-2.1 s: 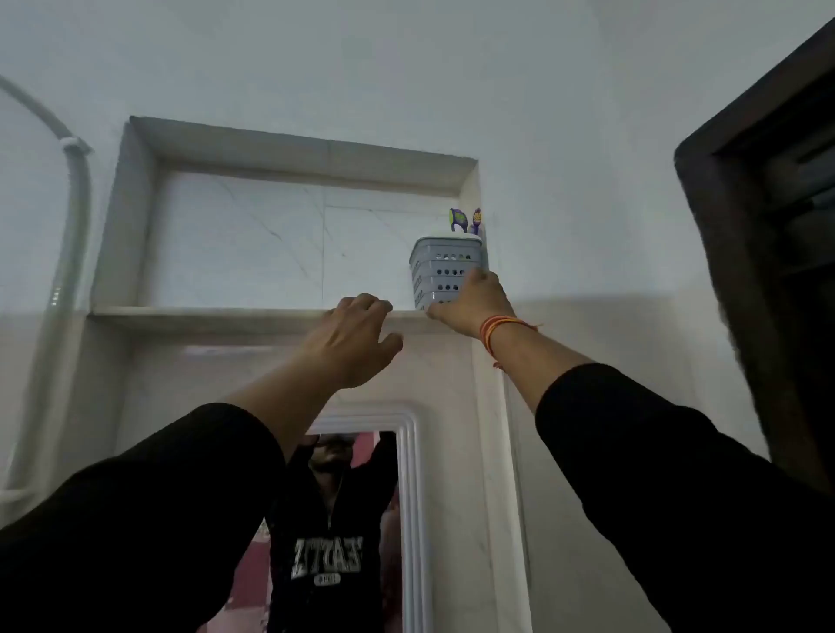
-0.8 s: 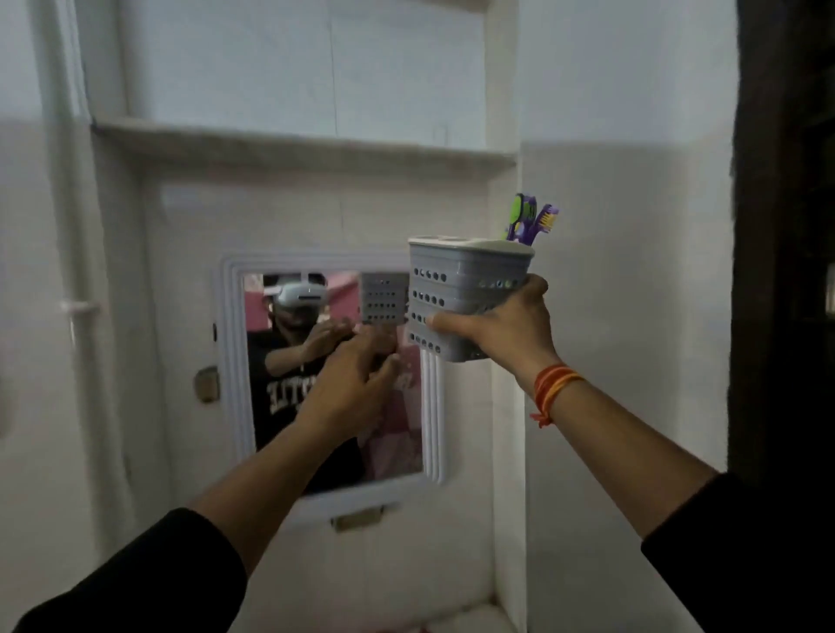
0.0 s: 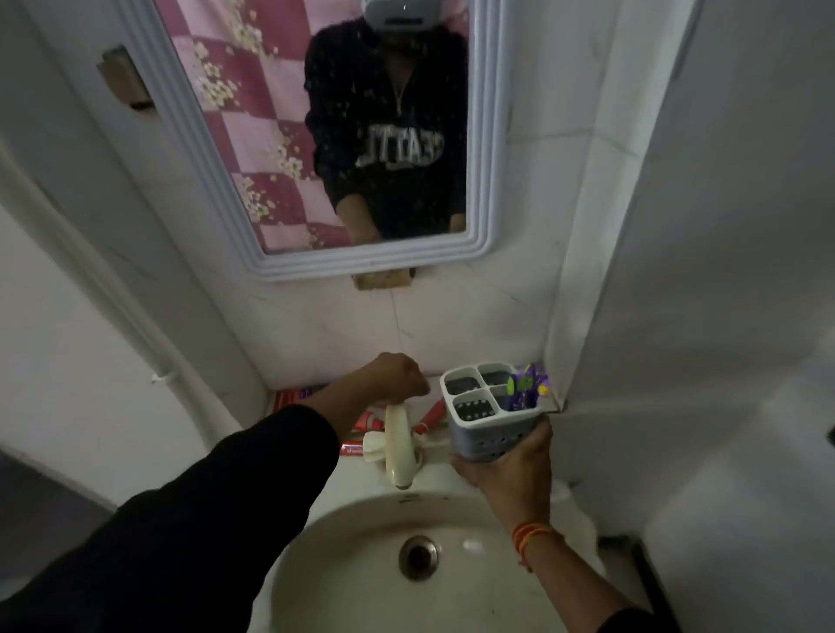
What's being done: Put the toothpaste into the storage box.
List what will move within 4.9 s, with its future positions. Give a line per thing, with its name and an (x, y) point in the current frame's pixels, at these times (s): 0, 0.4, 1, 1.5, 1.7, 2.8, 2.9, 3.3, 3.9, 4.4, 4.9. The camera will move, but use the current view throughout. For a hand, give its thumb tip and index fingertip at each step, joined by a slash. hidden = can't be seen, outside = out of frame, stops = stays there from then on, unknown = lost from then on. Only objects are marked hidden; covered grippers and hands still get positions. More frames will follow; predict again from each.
grey perforated storage box with toothbrushes: (492, 411) (478, 430) (472, 437) (472, 444) (470, 443) stops
red toothpaste tube: (432, 416) (432, 416) (450, 372) (475, 400) (476, 399) (481, 392) (486, 404) (481, 410) stops
red toothpaste tube: hidden hidden hidden (368, 366) (368, 366) (368, 366) (368, 366) (368, 366) (405, 389) (434, 361) (434, 396)
left hand: (428, 388)/(419, 386) (434, 395)/(433, 388) (466, 377)/(460, 366) (487, 390)/(489, 384) (474, 418)/(481, 409) (477, 388)/(480, 372) (473, 401)/(476, 391) (456, 369)/(453, 372) (421, 395)/(408, 387) (465, 378)/(441, 361) (460, 403)/(454, 401)
right hand: (448, 465)/(525, 410) (434, 484)/(511, 428) (452, 493)/(492, 447) (451, 486)/(490, 456) (454, 484)/(489, 454) (464, 490)/(488, 445) (465, 469)/(485, 442) (450, 479)/(486, 443) (465, 474)/(490, 448) (465, 466)/(486, 440) (452, 485)/(485, 447)

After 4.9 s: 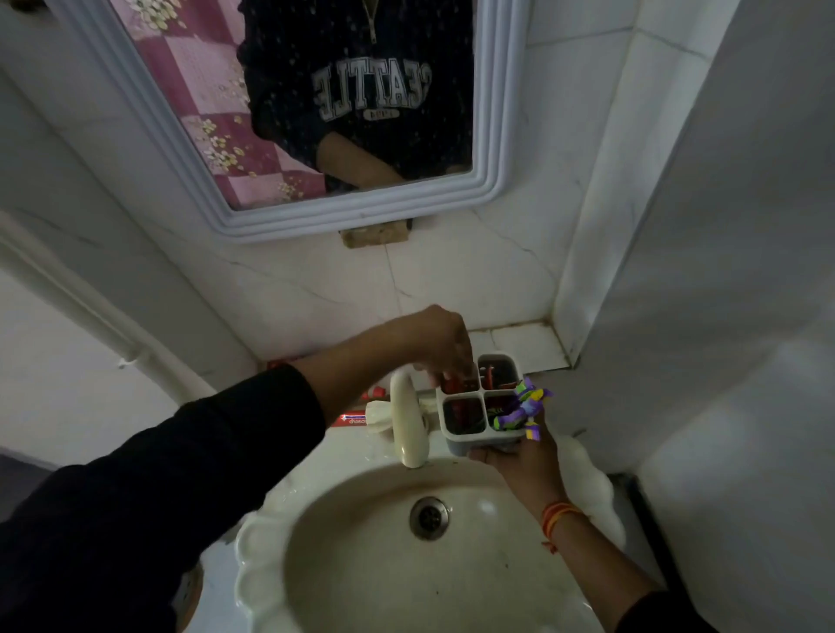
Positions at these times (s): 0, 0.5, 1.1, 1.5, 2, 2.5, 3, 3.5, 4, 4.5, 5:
red toothpaste tube: (457, 382) (436, 390) (436, 390) (436, 390) (436, 390) (436, 390) (436, 390) (436, 390) hidden hidden hidden
red toothpaste tube: (372, 394) (369, 389) (430, 324) (442, 365) (457, 381) (455, 374) stops
red toothpaste tube with white lettering: (348, 419) (348, 419) (348, 419) (348, 419) (348, 419) (348, 419) (370, 397) (437, 354) (463, 414) stops
red and purple toothpaste tube with white cap: (284, 363) (284, 363) (284, 363) (284, 363) (284, 363) (284, 363) (284, 363) (284, 363) (284, 363) (307, 378) (356, 358)
left hand: (471, 370)/(464, 367) (372, 391)/(376, 380) (431, 364)/(466, 318) (453, 363)/(457, 343) (459, 374)/(470, 362) (379, 363)/(381, 363) (363, 411)/(360, 389) (430, 340)/(436, 323) (427, 329)/(425, 331) (335, 389)/(338, 363) (397, 341)/(443, 319)
right hand: (465, 455)/(497, 412) (475, 462)/(496, 415) (465, 449)/(494, 416) (472, 458)/(498, 404) (471, 435)/(493, 406) (479, 454)/(496, 409) (475, 462)/(500, 412) (469, 458)/(499, 406) (476, 459)/(497, 408) (468, 455)/(499, 425) (474, 460)/(494, 429)

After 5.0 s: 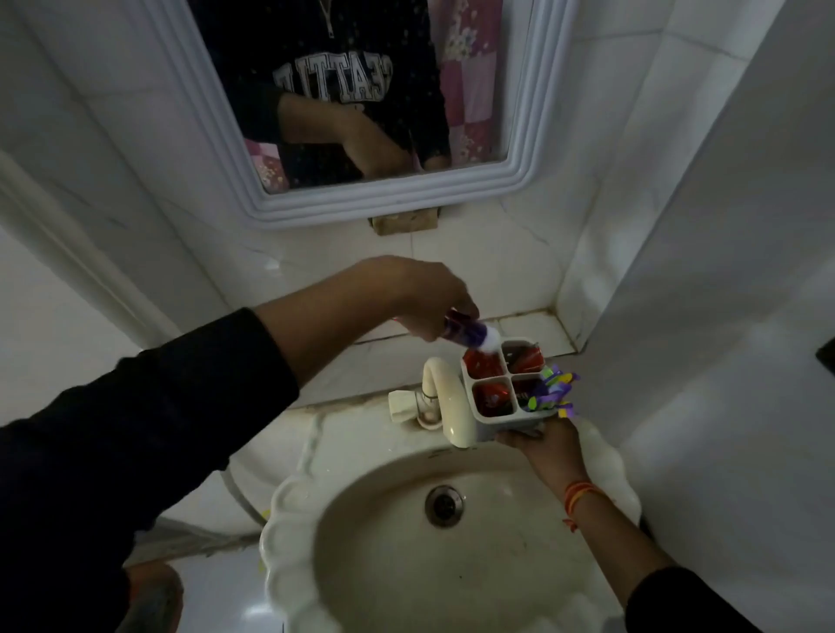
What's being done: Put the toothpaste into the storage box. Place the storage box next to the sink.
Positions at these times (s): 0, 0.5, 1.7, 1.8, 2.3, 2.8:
grey perforated storage box with toothbrushes: (506, 388) (503, 386) (504, 387) (504, 387) (503, 389) (535, 320)
red and purple toothpaste tube with white cap: (463, 329) (650, 340) hidden hidden hidden hidden
left hand: (436, 326)/(476, 305) (505, 337)/(503, 309) (493, 364)/(504, 351) (493, 362)/(503, 351) (488, 311)/(461, 333) (520, 254)/(513, 282)
right hand: (498, 443)/(513, 413) (499, 444)/(518, 398) (494, 438)/(519, 390) (495, 439)/(518, 392) (499, 440)/(519, 393) (539, 367)/(551, 333)

